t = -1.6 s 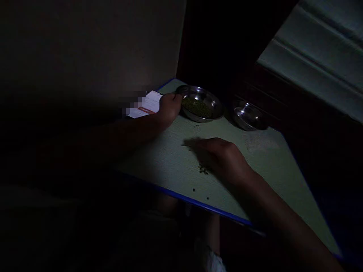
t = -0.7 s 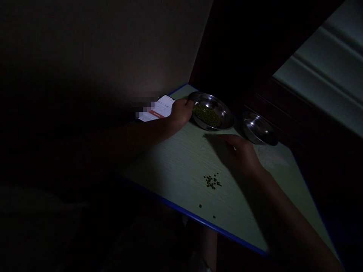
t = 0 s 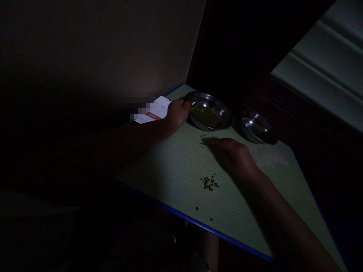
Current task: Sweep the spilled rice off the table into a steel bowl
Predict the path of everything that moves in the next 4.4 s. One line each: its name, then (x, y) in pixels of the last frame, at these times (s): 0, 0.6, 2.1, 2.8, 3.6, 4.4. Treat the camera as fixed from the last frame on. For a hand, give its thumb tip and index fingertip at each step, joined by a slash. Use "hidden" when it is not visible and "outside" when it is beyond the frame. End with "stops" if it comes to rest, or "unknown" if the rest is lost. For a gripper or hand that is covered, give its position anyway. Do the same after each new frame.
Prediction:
clear plastic scraper: (209, 144) (204, 145) (223, 149) (250, 151) (233, 137) (256, 154)
right hand: (220, 149)/(208, 142) (215, 153)/(201, 144) (230, 148)/(222, 145) (252, 147)/(247, 142) (244, 140)/(237, 135) (262, 153)/(259, 152)

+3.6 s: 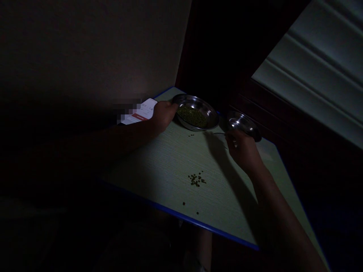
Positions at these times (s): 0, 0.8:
clear plastic scraper: (220, 136) (243, 151)
right hand: (229, 138)/(223, 134) (247, 151)/(245, 150)

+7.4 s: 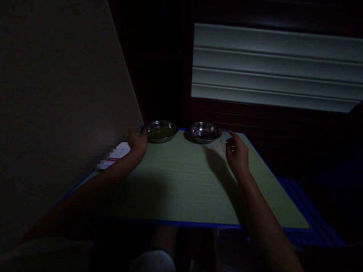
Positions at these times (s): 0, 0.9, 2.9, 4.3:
clear plastic scraper: (225, 139) (229, 136) (232, 138) (199, 151)
steel bowl for rice: (204, 132) (205, 131) (163, 155) (160, 153)
pile of white rice: (216, 147) (216, 147) (216, 147) (200, 163)
left hand: (146, 130)/(141, 131) (195, 133)/(194, 136) (144, 164)/(142, 157) (145, 156)/(145, 156)
right hand: (229, 143)/(227, 130) (234, 142)/(230, 129) (239, 139)/(234, 135) (210, 151)/(202, 147)

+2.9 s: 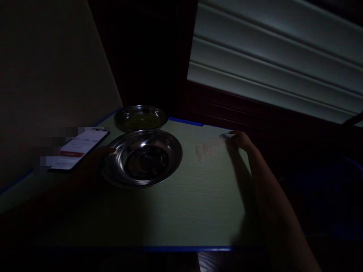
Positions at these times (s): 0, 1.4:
clear plastic scraper: (227, 137) (191, 152)
pile of white rice: (210, 149) (190, 167)
left hand: (117, 163)/(115, 154) (118, 155)/(119, 153)
right hand: (234, 140)/(229, 134) (203, 153)/(194, 147)

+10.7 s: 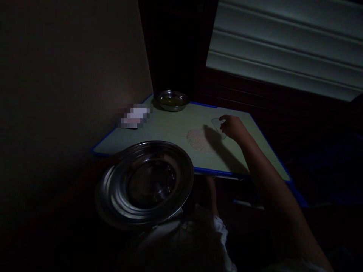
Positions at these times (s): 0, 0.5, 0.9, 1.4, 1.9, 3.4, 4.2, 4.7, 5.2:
clear plastic scraper: (218, 126) (206, 129) (199, 127) (193, 136) (192, 138) (183, 152) (213, 133) (215, 137) (204, 150)
steel bowl for rice: hidden hidden hidden (183, 186) hidden (190, 186) (191, 187) stops
pile of white rice: (198, 139) (198, 139) (198, 139) (192, 141) (191, 146) (188, 168) (190, 177) stops
right hand: (223, 124)/(219, 119) (213, 132)/(210, 132) (205, 128)/(203, 128) (199, 136)/(199, 138) (203, 139)/(198, 137) (192, 151)/(184, 149) (224, 131)/(217, 127) (223, 135)/(218, 132) (212, 147)/(206, 145)

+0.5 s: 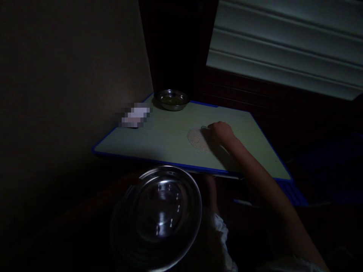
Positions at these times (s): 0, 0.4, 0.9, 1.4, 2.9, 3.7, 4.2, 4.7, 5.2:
clear plastic scraper: (206, 128) (200, 126) (193, 135) (193, 137) (184, 151) (214, 132) (216, 136) (205, 149) (192, 158)
steel bowl for rice: hidden hidden (184, 185) hidden (190, 185) (191, 186) stops
pile of white rice: (198, 139) (198, 139) (193, 140) (191, 146) (188, 167) (191, 176) stops
right hand: (213, 131)/(211, 131) (206, 127)/(204, 127) (200, 135)/(199, 137) (204, 138)/(199, 136) (193, 150)/(185, 148) (224, 130)/(218, 126) (224, 134)/(218, 131) (213, 146)/(207, 144) (201, 158)/(193, 154)

